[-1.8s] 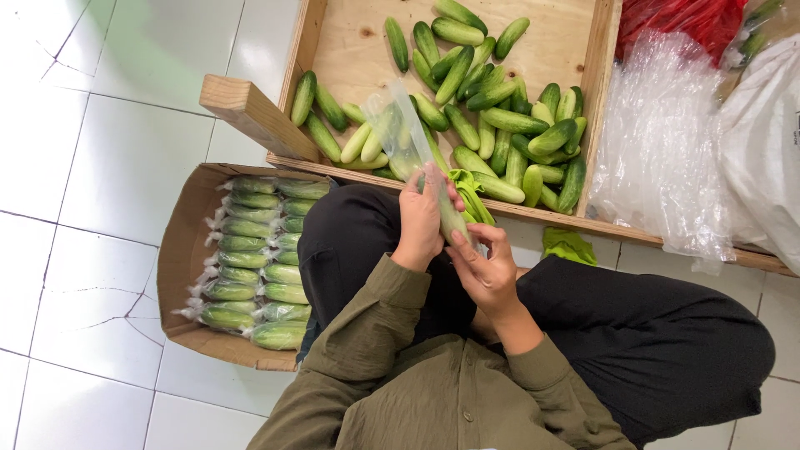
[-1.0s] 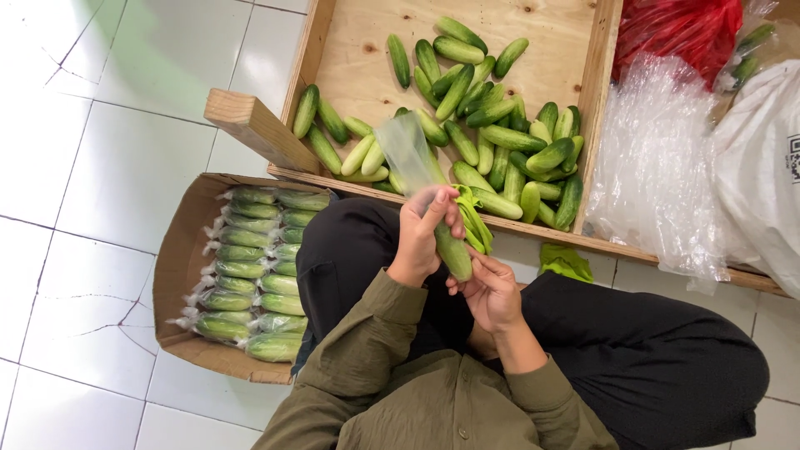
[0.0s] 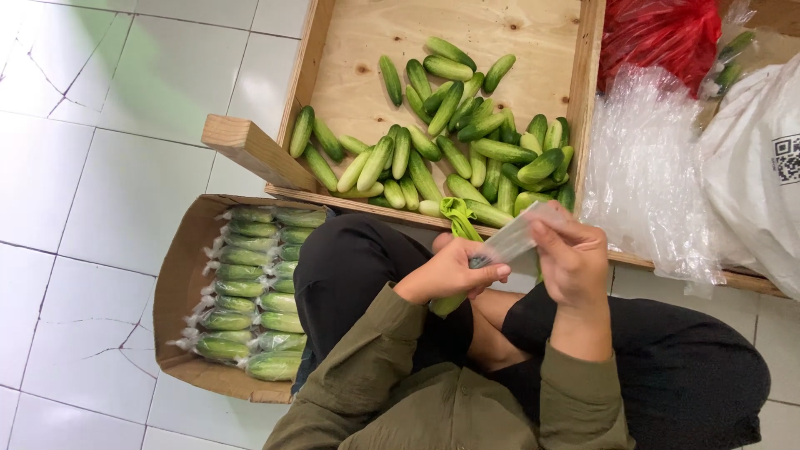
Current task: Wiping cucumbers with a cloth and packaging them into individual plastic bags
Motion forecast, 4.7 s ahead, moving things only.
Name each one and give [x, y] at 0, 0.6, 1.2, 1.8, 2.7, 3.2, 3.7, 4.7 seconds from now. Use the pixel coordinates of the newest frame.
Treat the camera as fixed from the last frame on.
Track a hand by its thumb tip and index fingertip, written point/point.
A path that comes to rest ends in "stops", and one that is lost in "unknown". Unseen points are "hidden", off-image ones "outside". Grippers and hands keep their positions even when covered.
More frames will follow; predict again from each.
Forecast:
cucumber in clear plastic bag: [460, 285] [457, 299] [466, 297] [486, 297] [514, 314] [508, 316] [595, 354] [496, 262]
left hand: [508, 273]/[500, 283] [495, 266]/[481, 291] [518, 291]/[491, 300] [529, 311]/[523, 300] [526, 321]/[524, 303] [524, 314]/[525, 306] [646, 370]/[630, 358] [504, 235]/[498, 231]
right hand: [532, 223]/[534, 214] [494, 272]/[494, 258] [538, 255]/[539, 246] [528, 303]/[534, 303] [614, 312]/[602, 315] [601, 318]/[602, 322] [591, 275]/[605, 270] [490, 248]/[499, 244]

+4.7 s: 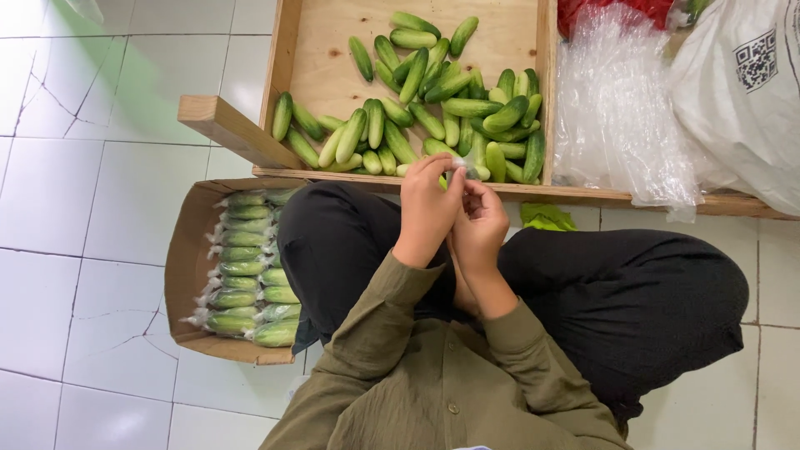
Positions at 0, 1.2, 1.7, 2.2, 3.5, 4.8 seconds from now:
cucumber in clear plastic bag: [460, 198] [455, 207] [451, 210] [443, 209] [424, 235] [410, 238]
left hand: [462, 169]/[456, 166] [467, 198]/[461, 189] [455, 192]/[452, 184] [440, 178]/[445, 168] [435, 192]/[438, 188] [393, 177]/[416, 169]
right hand: [454, 185]/[462, 181] [472, 179]/[466, 164] [455, 187]/[453, 178] [444, 180]/[448, 186] [435, 182]/[433, 181] [430, 153]/[434, 172]

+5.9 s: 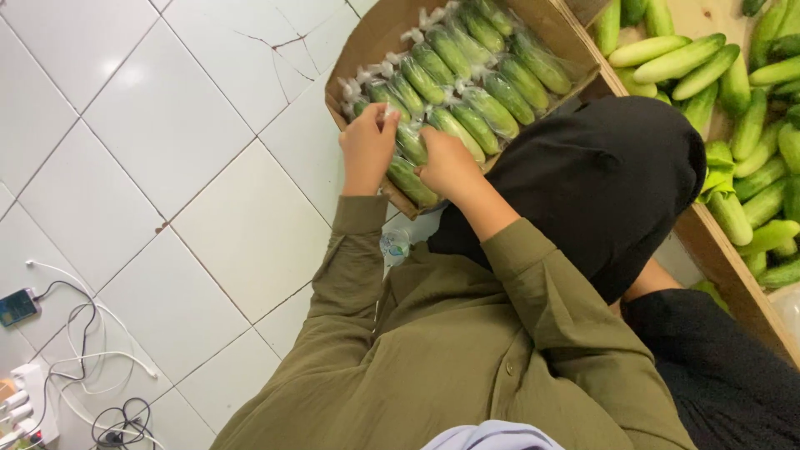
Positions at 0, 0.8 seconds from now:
left hand: [397, 112]/[388, 112] [409, 138]/[399, 135]
right hand: [418, 170]/[421, 135] [427, 168]/[428, 158]

